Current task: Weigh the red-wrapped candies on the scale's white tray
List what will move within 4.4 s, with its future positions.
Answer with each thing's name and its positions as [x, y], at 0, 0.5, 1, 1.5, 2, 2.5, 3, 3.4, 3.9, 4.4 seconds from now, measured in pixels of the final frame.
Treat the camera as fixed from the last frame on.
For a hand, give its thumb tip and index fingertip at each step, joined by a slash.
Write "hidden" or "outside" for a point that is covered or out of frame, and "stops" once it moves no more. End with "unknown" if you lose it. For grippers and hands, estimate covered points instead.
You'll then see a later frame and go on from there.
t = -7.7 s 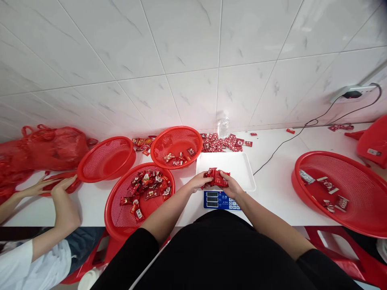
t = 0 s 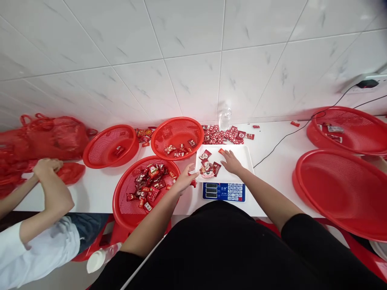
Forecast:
small orange-red candy packet: [222, 151] [223, 162] [224, 176] [229, 179] [231, 180] [233, 178] [309, 174] [299, 186] stops
left hand: [200, 173]/[196, 164] [205, 168]/[203, 165] [212, 175]/[211, 171] [216, 177]/[213, 155] [217, 175]/[215, 158] [210, 173]/[211, 159] [207, 173]/[208, 160] [208, 175]/[206, 160] [212, 171]/[210, 165] [213, 166]/[212, 161]
right hand: [221, 162]/[220, 153] [211, 183]/[208, 170] [225, 177]/[221, 176] [229, 180]/[227, 180] [229, 181]/[228, 180] [232, 179]/[231, 179] [303, 171]/[303, 171] [231, 170]/[234, 160] [207, 178]/[208, 161] [211, 171]/[209, 162]

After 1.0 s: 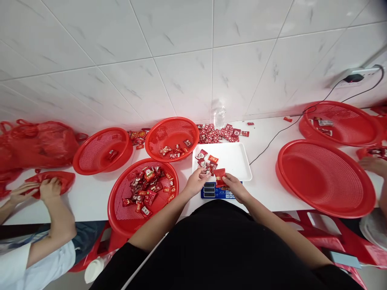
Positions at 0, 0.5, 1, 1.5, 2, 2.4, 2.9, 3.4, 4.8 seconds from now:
small orange-red candy packet: [220, 176] [226, 179] [228, 179] [230, 178] [302, 169] [294, 180] stops
left hand: [209, 175]/[208, 171] [213, 176]/[209, 155] [214, 175]/[211, 158] [206, 174]/[207, 159] [204, 173]/[204, 160] [205, 176]/[202, 161] [208, 171]/[207, 165] [210, 166]/[208, 161] [157, 198]/[146, 197]
right hand: [221, 177]/[218, 175] [226, 179]/[224, 179] [226, 180]/[225, 179] [229, 178]/[228, 178] [297, 167]/[297, 166] [228, 170]/[230, 159] [204, 179]/[204, 161] [207, 171]/[205, 162] unknown

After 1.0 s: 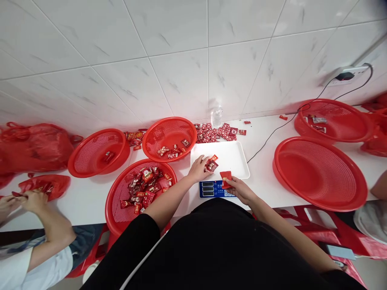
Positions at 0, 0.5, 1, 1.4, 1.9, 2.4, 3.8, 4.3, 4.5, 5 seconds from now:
bunch of red and white wrapped candies: [210, 164] [209, 166] [207, 166] [207, 167] [205, 168] [205, 167] hidden [309, 182] stops
small orange-red candy packet: [226, 178] [228, 176] [298, 166] [290, 176] stops
left hand: [213, 174]/[209, 157] [205, 173]/[206, 159] [203, 173]/[203, 160] [203, 175]/[200, 160] [207, 170]/[205, 165] [208, 165]/[206, 161] [155, 199]/[145, 198] unknown
right hand: [225, 179]/[224, 178] [227, 177]/[226, 177] [293, 163]/[293, 163] [226, 168]/[228, 157] [202, 178]/[202, 161] [206, 171]/[203, 161] unknown

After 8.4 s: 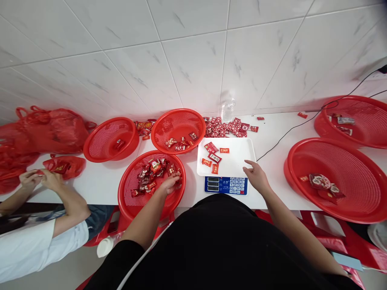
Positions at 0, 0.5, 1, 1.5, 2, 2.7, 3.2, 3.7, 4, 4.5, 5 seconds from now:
left hand: [182, 176]/[181, 175] [186, 176]/[183, 172] [180, 172]/[177, 173] [209, 167]/[207, 159] [209, 162]/[208, 156] [212, 156]/[214, 151] [175, 173]/[172, 172] unknown
right hand: [244, 167]/[244, 162] [245, 168]/[244, 162] [244, 167]/[242, 162] [240, 168]/[238, 163] [223, 160]/[220, 151] [218, 170]/[215, 157] [232, 170]/[231, 161] [230, 174]/[228, 166] [230, 174]/[227, 166] [220, 180]/[217, 172] [215, 175]/[214, 162]

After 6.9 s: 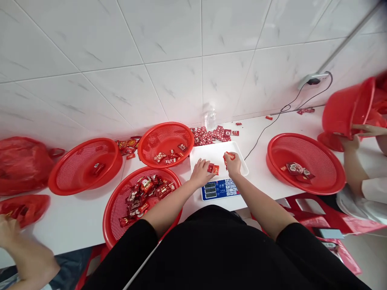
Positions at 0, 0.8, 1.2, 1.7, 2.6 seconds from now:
bunch of red and orange wrapped candies: [221, 164] [233, 169] [232, 165] [237, 165] [284, 153]
left hand: [215, 173]/[210, 163] [214, 160]/[212, 158] [225, 166]/[229, 162] [231, 160]/[225, 148] [202, 170]/[199, 168]
right hand: [225, 152]/[227, 154] [232, 158]/[231, 162] [230, 157]/[226, 157] [238, 155]/[231, 157] [297, 145]/[289, 146]

